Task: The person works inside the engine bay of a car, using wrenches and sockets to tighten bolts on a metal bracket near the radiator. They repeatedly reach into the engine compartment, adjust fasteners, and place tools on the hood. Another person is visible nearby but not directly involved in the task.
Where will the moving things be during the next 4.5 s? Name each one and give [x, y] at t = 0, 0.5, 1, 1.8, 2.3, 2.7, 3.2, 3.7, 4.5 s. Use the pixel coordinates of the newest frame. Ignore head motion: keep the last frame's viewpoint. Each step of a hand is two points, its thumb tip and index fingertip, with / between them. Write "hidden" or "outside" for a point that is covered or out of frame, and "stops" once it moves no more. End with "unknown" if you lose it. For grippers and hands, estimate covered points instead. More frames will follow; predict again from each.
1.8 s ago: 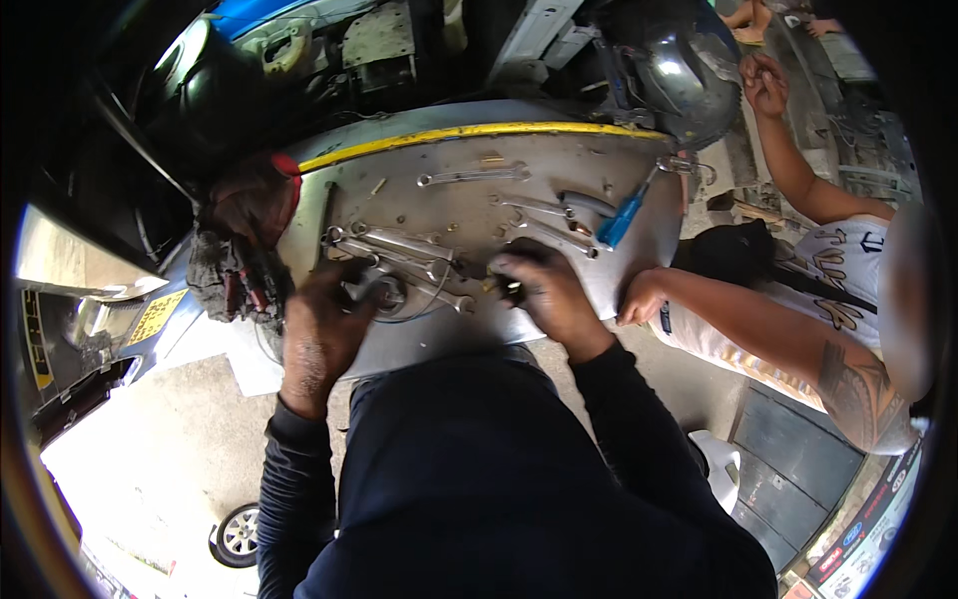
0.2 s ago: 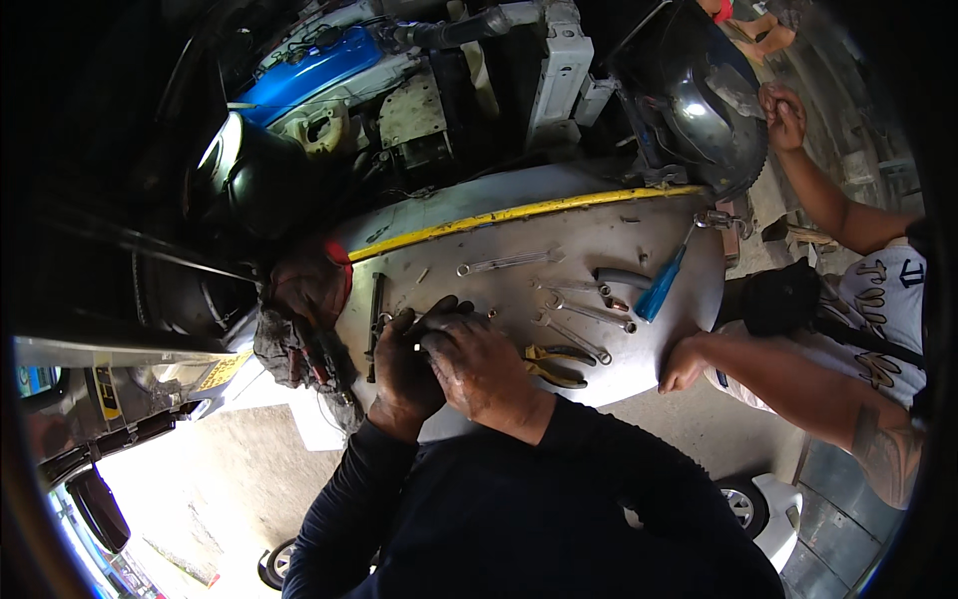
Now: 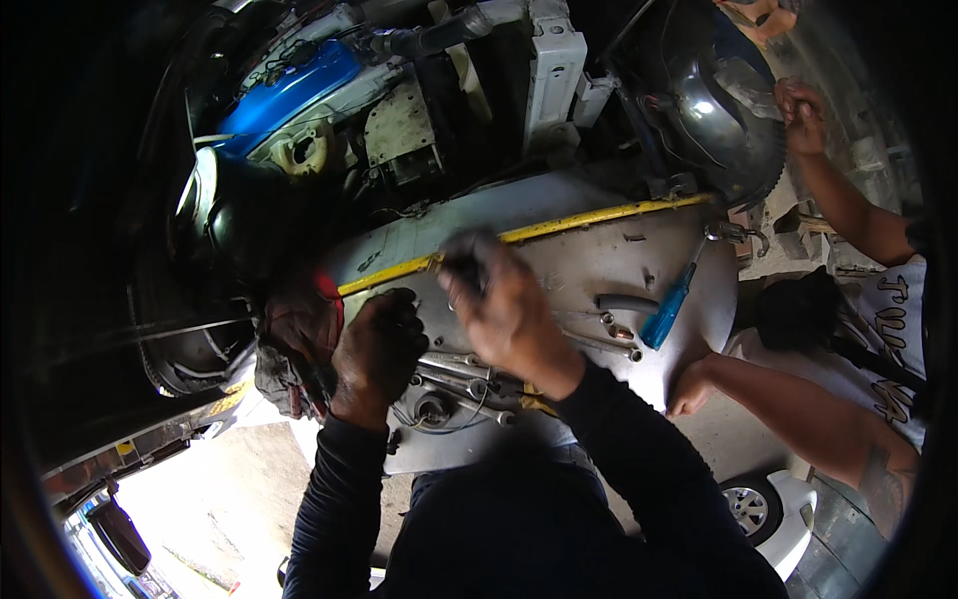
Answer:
small metal bolt: [443, 262] [447, 143] [429, 148] [431, 142] [433, 145] [440, 144] [451, 128] stops
left hand: [388, 298]/[410, 292] [413, 174]/[412, 176] [412, 169]/[413, 162] [414, 184]/[419, 171] [421, 156]/[418, 151] [421, 148]/[419, 146] [432, 139]/[428, 125] [430, 168]/[431, 164] [429, 171]/[421, 169]
right hand: [453, 279]/[453, 251] [446, 138]/[446, 144] [427, 146]/[430, 147] [428, 140]/[434, 136] [435, 146]/[437, 143] [440, 143]/[438, 142] [446, 129]/[447, 128] [452, 121]/[452, 124] [469, 144]/[451, 132]

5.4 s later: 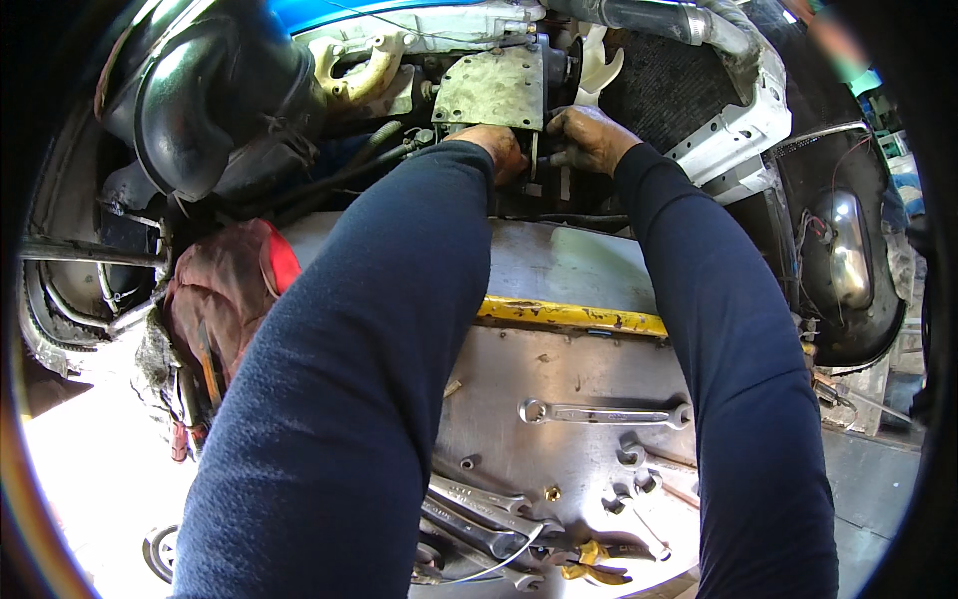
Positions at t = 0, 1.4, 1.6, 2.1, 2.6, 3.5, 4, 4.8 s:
small metal bolt: [549, 129] [547, 125] [545, 127] [555, 118] [565, 110] stops
left hand: [520, 156]/[495, 161] [506, 166]/[483, 155] [513, 84]/[495, 70] outside outside outside/[444, 591] [463, 598]/[445, 590] outside/[452, 593]
right hand: [548, 131]/[537, 132] [541, 125]/[536, 125] [541, 127]/[543, 128] [553, 122]/[556, 121] [555, 111]/[547, 110] [554, 113]/[557, 112] stops

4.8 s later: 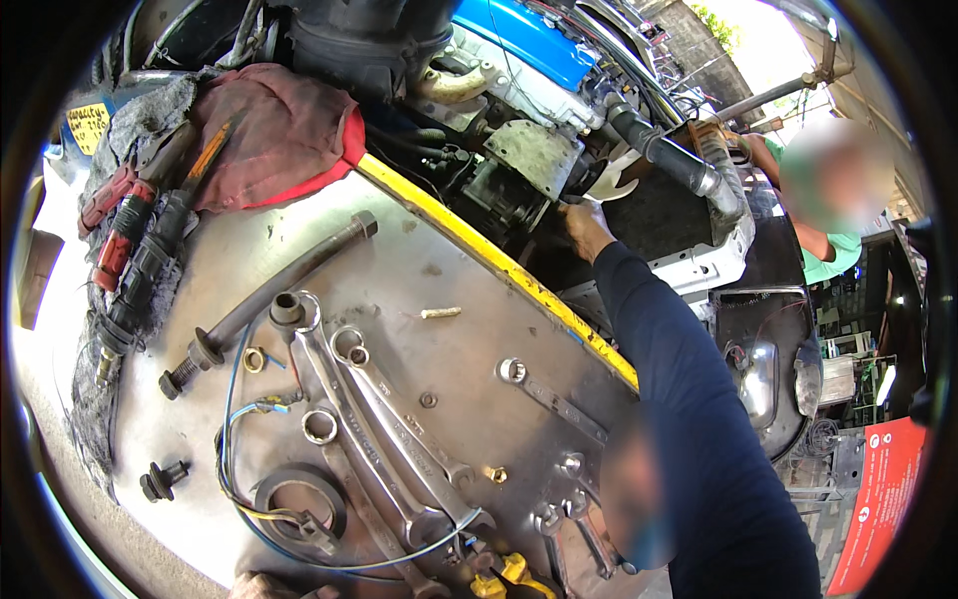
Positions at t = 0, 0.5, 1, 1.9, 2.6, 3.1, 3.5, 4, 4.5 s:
long silver combination wrench: [557, 403] [557, 403] [557, 403] [557, 403] [557, 403] [557, 403] [557, 403] [557, 403] [561, 422]
small metal bolt: [561, 205] [553, 207] [523, 204] [520, 211] hidden hidden hidden hidden hidden
short silver combination wrench: [590, 535] [590, 535] [590, 535] [590, 535] [590, 535] [589, 515] [591, 524] [594, 532] [593, 536]
left hand: outside/[324, 589] [324, 589]/[312, 572] [529, 274]/[508, 240] [468, 208]/[482, 199] [542, 184]/[510, 183] [302, 578]/[327, 540] [530, 443]/[533, 427] [618, 450]/[624, 433] [481, 270]/[464, 230]
right hand: [555, 204]/[554, 207] [546, 203]/[545, 206] [523, 201]/[522, 204] [524, 206]/[522, 211] [565, 238]/[567, 236] [587, 516]/[589, 488] [594, 503]/[601, 487] [608, 549]/[613, 537] [569, 450]/[574, 428]

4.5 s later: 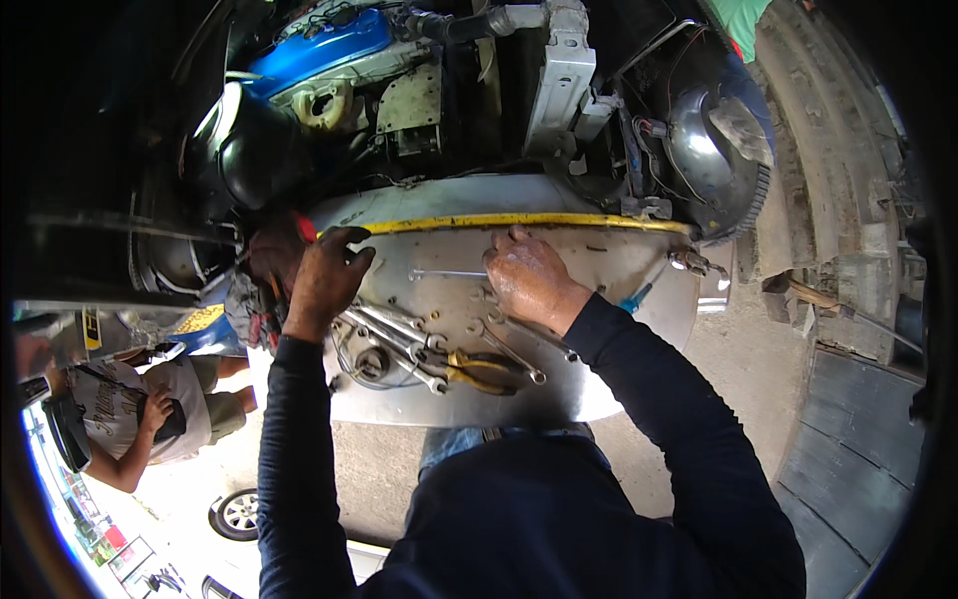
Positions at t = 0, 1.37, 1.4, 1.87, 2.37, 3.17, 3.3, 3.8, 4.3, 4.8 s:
long silver combination wrench: [467, 274] [459, 154] [461, 154] [465, 154] [472, 151] [476, 157] [479, 153] [478, 145] [477, 138] [470, 156]
left hand: [370, 250]/[362, 233] [416, 154]/[428, 135] [417, 153]/[429, 134] [417, 147]/[425, 129] [414, 147]/[420, 127] stops
right hand: [503, 282]/[503, 266] [453, 165]/[454, 162] [454, 171]/[454, 164] [449, 156]/[450, 162] [454, 149]/[453, 149] [453, 157]/[457, 159] [453, 155]/[455, 154] [449, 148]/[448, 145] [454, 149]/[447, 147] [444, 150]/[447, 155]

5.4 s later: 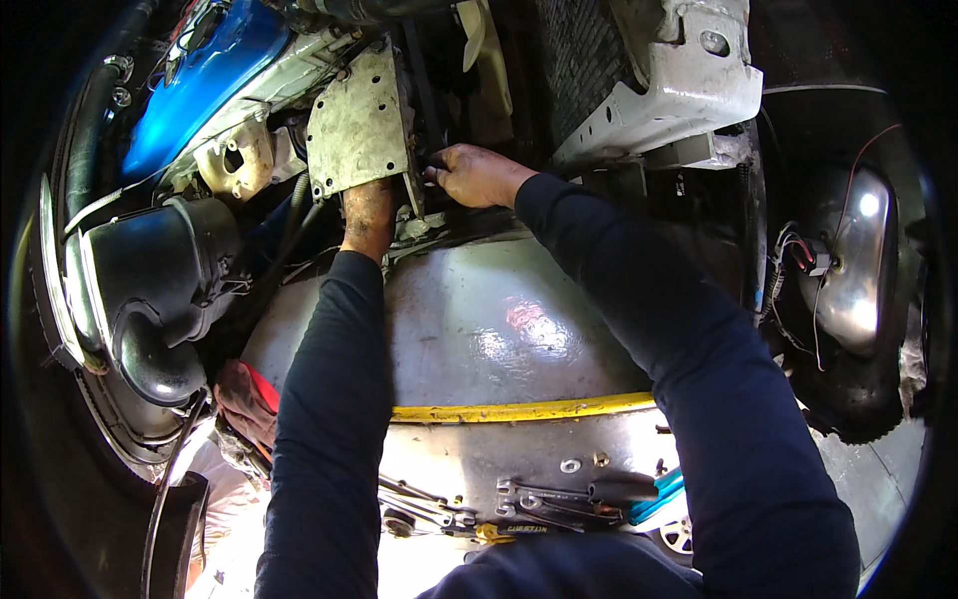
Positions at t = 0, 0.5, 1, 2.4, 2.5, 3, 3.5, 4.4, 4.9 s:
long silver combination wrench: [470, 177] [469, 184] [471, 197] [470, 182] [469, 183] [480, 198] [470, 183] stops
right hand: [427, 179]/[440, 174] [440, 184]/[444, 188] [434, 185]/[446, 199] [423, 186]/[442, 181] [422, 173]/[439, 182] [435, 174]/[444, 191] [433, 185]/[433, 183] [432, 181]/[433, 176] [428, 173]/[437, 174]

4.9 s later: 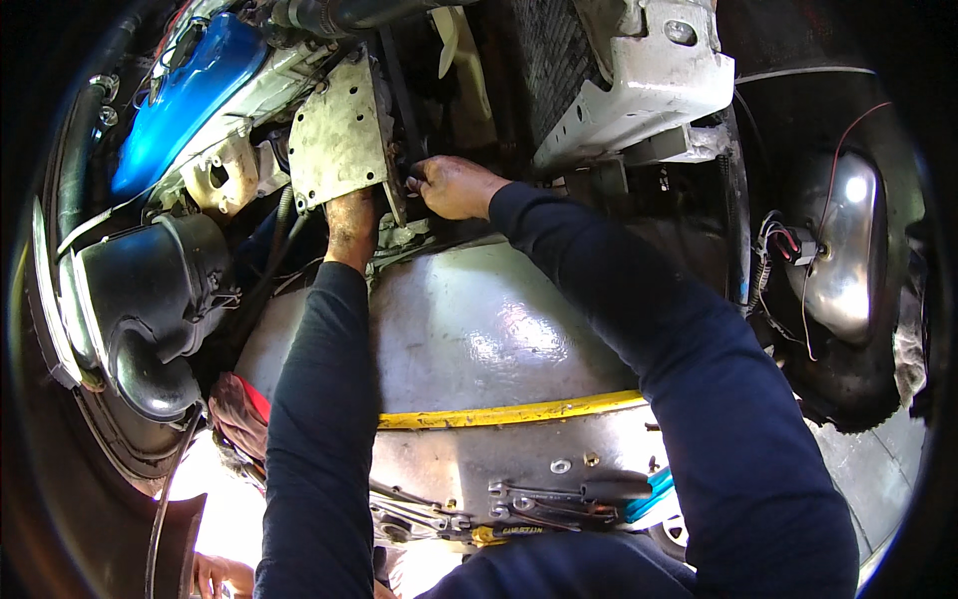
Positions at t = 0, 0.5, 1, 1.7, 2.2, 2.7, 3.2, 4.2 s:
long silver combination wrench: [454, 187] [452, 190] [461, 211] [453, 190] [453, 187] [458, 212] [464, 182] [473, 164]
left hand: [372, 173]/[364, 154] [368, 175]/[362, 152] [369, 175]/[361, 149] [369, 168]/[359, 151] [366, 162]/[357, 148] [357, 162]/[356, 149] [373, 164]/[371, 145] [399, 163]/[399, 134]
right hand: [411, 180]/[419, 181] [402, 188]/[414, 191] [419, 191]/[426, 202] [417, 188]/[428, 197] [408, 190]/[420, 187] [414, 189]/[417, 205] [415, 181]/[423, 176] [443, 167]/[439, 165]

